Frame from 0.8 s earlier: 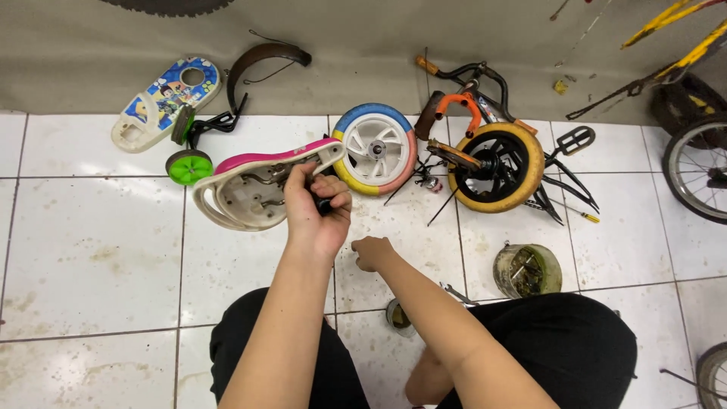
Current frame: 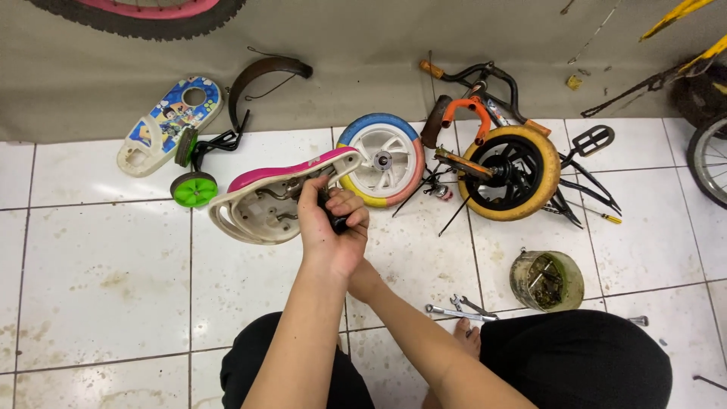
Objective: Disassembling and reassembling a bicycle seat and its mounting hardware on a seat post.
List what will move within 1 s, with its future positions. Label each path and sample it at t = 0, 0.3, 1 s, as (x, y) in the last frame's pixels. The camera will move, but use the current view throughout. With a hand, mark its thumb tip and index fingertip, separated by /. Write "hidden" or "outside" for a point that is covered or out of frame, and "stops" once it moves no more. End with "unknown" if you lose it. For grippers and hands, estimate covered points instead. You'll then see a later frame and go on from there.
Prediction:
pink and white bicycle seat with post: (283, 197) (284, 207) (272, 207)
right hand: (350, 297)/(355, 298) (348, 300)/(343, 290) (388, 249)/(388, 227)

